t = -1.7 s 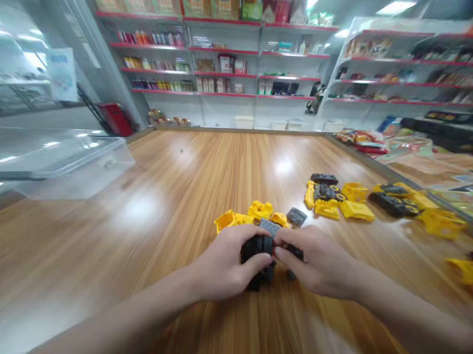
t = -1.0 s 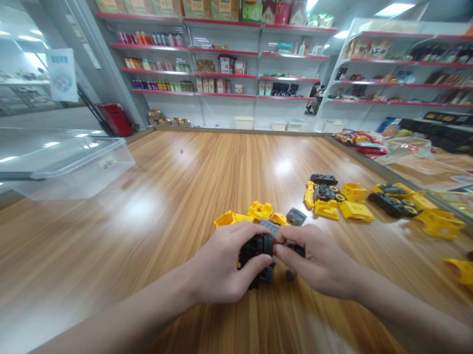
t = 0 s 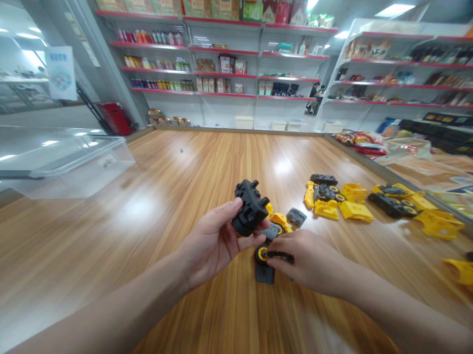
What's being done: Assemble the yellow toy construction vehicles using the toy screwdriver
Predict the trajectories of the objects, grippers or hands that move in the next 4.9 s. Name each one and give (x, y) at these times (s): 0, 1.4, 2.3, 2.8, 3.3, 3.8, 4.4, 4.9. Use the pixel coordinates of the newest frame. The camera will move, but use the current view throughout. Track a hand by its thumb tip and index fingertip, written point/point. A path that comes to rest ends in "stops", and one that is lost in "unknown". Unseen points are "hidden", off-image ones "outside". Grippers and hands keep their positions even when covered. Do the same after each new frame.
black toy vehicle chassis: (251, 206) (243, 228) (246, 226) (245, 226) (243, 227) (245, 230) stops
black toy screwdriver: (282, 256) (280, 258) (296, 226) (294, 230) (294, 233) (293, 247) (292, 254) (293, 254)
black wheel with yellow hub: (241, 226) (237, 246) (243, 247) (239, 250) (234, 250) hidden hidden hidden
black wheel with yellow hub: (262, 255) (263, 256) (268, 227) (265, 232) (262, 239) (264, 244) (265, 250) (267, 250)
left hand: (243, 204)/(256, 207) (248, 230)/(254, 215) (251, 225)/(253, 214) (258, 223)/(254, 212) (263, 228)/(253, 213) (266, 236)/(255, 219) (271, 246)/(259, 224) (271, 244)/(260, 223)
right hand: (272, 259)/(266, 261) (272, 264)/(267, 265) (277, 225)/(272, 227) (272, 236)/(274, 237) (274, 234)/(281, 244) (279, 248)/(287, 260) (278, 255)/(280, 266) (279, 258)/(282, 268)

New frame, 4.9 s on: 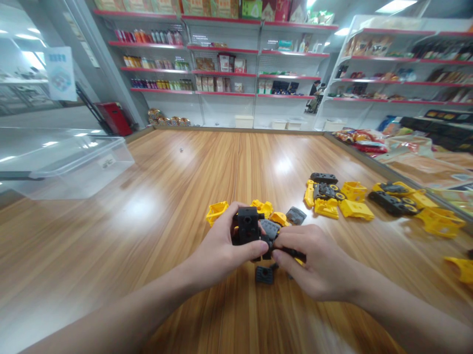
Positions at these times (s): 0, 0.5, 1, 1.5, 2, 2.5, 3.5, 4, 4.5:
black toy vehicle chassis: (248, 230) (249, 230) (249, 231) (255, 237) (252, 234) (249, 232) (251, 235) (249, 233) (254, 237)
left hand: (271, 243)/(260, 221) (272, 244)/(260, 223) (272, 245)/(260, 223) (274, 256)/(264, 227) (270, 247)/(261, 226) (267, 238)/(259, 225) (268, 245)/(262, 227) (265, 235)/(259, 222) (269, 253)/(264, 224)
right hand: (279, 256)/(282, 266) (281, 255)/(286, 268) (279, 250)/(283, 259) (278, 249)/(289, 266) (277, 258)/(286, 272) (276, 252)/(288, 269) (277, 263)/(280, 276) (280, 260)/(282, 268) (271, 260)/(283, 280)

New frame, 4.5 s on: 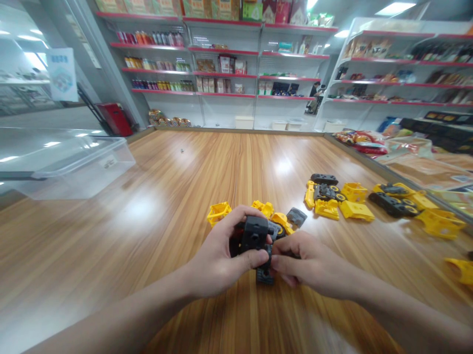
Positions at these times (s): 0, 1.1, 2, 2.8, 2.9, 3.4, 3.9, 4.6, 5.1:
black toy vehicle chassis: (254, 238) (250, 234) (253, 238) (251, 236) (246, 233) (256, 310) (251, 286) (252, 283) (256, 277)
black toy screwdriver: (290, 255) (291, 258) (289, 255) (297, 267) (301, 253) (301, 223) (291, 234) (285, 239) (289, 236)
black wheel with yellow hub: hidden hidden hidden (235, 249) (234, 254) (233, 276) (231, 297) (232, 296) (240, 295)
black wheel with yellow hub: (266, 259) (265, 256) (266, 259) (268, 255) (265, 247) (262, 277) (259, 306) (260, 306) (273, 292)
left hand: (270, 254)/(265, 225) (265, 244)/(259, 218) (268, 254)/(264, 222) (267, 247)/(260, 218) (263, 238)/(256, 213) (274, 347)/(284, 303) (268, 278)/(270, 260) (269, 279)/(272, 254) (268, 262)/(271, 249)
right hand: (271, 261)/(284, 281) (276, 255)/(287, 274) (271, 259)/(284, 277) (272, 252)/(281, 268) (279, 238)/(284, 254) (287, 220)/(289, 228) (283, 236)/(275, 232) (278, 244)/(277, 244) (278, 238)/(279, 236)

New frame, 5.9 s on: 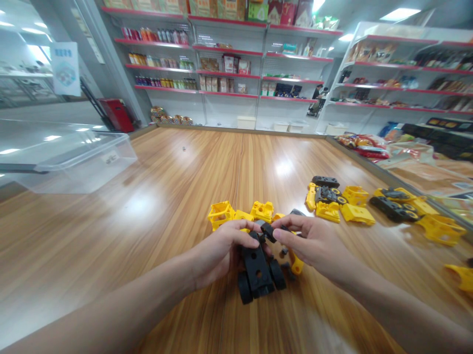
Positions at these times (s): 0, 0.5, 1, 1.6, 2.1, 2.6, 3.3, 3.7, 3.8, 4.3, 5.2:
black toy vehicle chassis: (257, 267) (256, 269) (250, 275) (242, 282) (243, 288) (244, 284) (249, 285) (248, 284) (246, 285) stops
black toy screwdriver: (296, 234) (291, 237) (294, 241) (300, 244) (294, 252) (295, 249) (293, 254) (293, 253) (292, 254) (291, 257) (290, 258)
black wheel with yellow hub: (245, 288) (245, 292) (234, 293) (225, 298) (224, 303) (226, 303) (232, 302) (231, 303) (229, 303) stops
black wheel with yellow hub: (278, 275) (278, 274) (271, 285) (262, 297) (263, 303) (266, 297) (270, 295) (270, 297) (268, 299) (266, 301) (265, 303)
black wheel with yellow hub: (269, 232) (265, 237) (262, 248) (260, 255) (260, 260) (260, 254) (262, 257) (262, 255) (261, 256) (260, 258) (263, 260)
left hand: (259, 246)/(265, 232) (262, 238)/(271, 234) (268, 237)/(274, 244) (267, 246)/(273, 252) (271, 251)/(274, 264) (268, 241)/(273, 254) (273, 241)/(276, 256) (269, 236)/(276, 252) (268, 237)/(276, 251) (269, 240)/(275, 258) (273, 238)/(277, 263)
right hand: (275, 232)/(271, 233) (271, 242)/(267, 234) (272, 242)/(269, 244) (278, 242)/(279, 250) (273, 254)/(270, 259) (274, 251)/(274, 255) (277, 255)/(274, 260) (276, 254)/(270, 260) (275, 257)/(270, 260) (275, 260)/(274, 264) (278, 262)/(271, 260)

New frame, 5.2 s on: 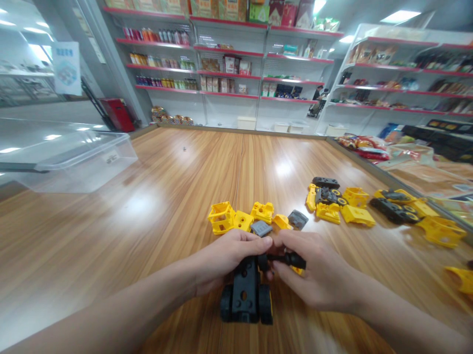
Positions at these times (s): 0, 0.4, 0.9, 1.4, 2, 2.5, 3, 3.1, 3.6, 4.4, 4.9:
black toy vehicle chassis: (245, 289) (246, 289) (246, 289) (248, 276) (241, 293) (247, 273) (259, 222) (261, 224) (255, 224) (236, 221) (247, 219)
black toy screwdriver: (290, 260) (291, 261) (288, 258) (290, 263) (287, 266) (290, 259) (292, 236) (293, 232) (293, 235) (285, 244) (287, 242)
black wheel with yellow hub: (226, 304) (226, 303) (227, 301) (223, 302) (219, 304) (247, 269) (271, 238) (273, 240) (271, 204) (250, 202) (258, 201)
black wheel with yellow hub: (265, 305) (265, 306) (265, 302) (260, 298) (257, 308) (258, 295) (270, 206) (272, 208) hidden hidden (235, 209)
black wheel with yellow hub: (263, 262) (263, 263) (263, 263) (264, 252) (261, 267) (253, 235) (245, 206) (248, 209) hidden hidden (239, 238)
black wheel with yellow hub: hidden hidden hidden hidden hidden hidden (258, 237) (258, 237) (262, 238) (267, 238) (274, 243)
left hand: (273, 239)/(277, 264) (275, 241)/(277, 261) (276, 240)/(272, 253) (281, 257)/(274, 257) (272, 242)/(267, 260) (271, 242)/(269, 246) (242, 199)/(241, 207) (244, 201)/(241, 209) (251, 221)/(261, 216) (236, 206)/(244, 214) (251, 215)/(256, 210)
right hand: (278, 264)/(271, 261) (276, 263)/(275, 272) (276, 262)/(274, 267) (274, 265)/(289, 284) (274, 268)/(276, 279) (271, 256)/(284, 278) (280, 228)/(294, 252) (278, 231)/(292, 253) (278, 231)/(279, 245) (280, 243)/(263, 237) (276, 248)/(279, 246)

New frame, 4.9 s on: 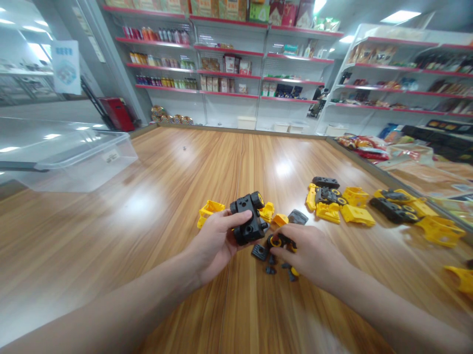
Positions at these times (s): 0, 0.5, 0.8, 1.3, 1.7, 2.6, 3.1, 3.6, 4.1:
black toy vehicle chassis: (248, 218) (250, 218) (251, 219) (252, 221) (250, 228) (249, 225) (250, 226) (253, 228) (253, 230)
black toy screwdriver: (287, 241) (305, 224) (303, 225) (301, 228) (304, 235) (296, 248) stops
black wheel with yellow hub: (258, 201) (257, 200) (258, 201) (261, 204) (260, 209) (260, 208) (262, 210) (265, 212) (266, 214)
black wheel with yellow hub: (239, 237) (241, 238) (242, 239) (242, 241) (239, 250) hidden hidden hidden hidden
black wheel with yellow hub: (274, 242) (276, 222) (274, 225) (271, 228) (269, 237) (268, 242) (267, 243) (268, 247) (270, 249)
left hand: (251, 215)/(256, 209) (256, 215)/(257, 206) (257, 216)/(259, 206) (259, 215)/(260, 207) (262, 221)/(269, 218) (270, 229)/(268, 219) (273, 232)/(267, 220) (274, 234)/(267, 217) (276, 236)/(266, 218)
right hand: (276, 247)/(279, 245) (283, 220)/(278, 225) (281, 222)/(278, 228) (277, 228)/(274, 229) (277, 243)/(278, 237) (280, 246)/(286, 260) (281, 245)/(281, 255) (284, 251)/(284, 252) (283, 249)/(287, 259)

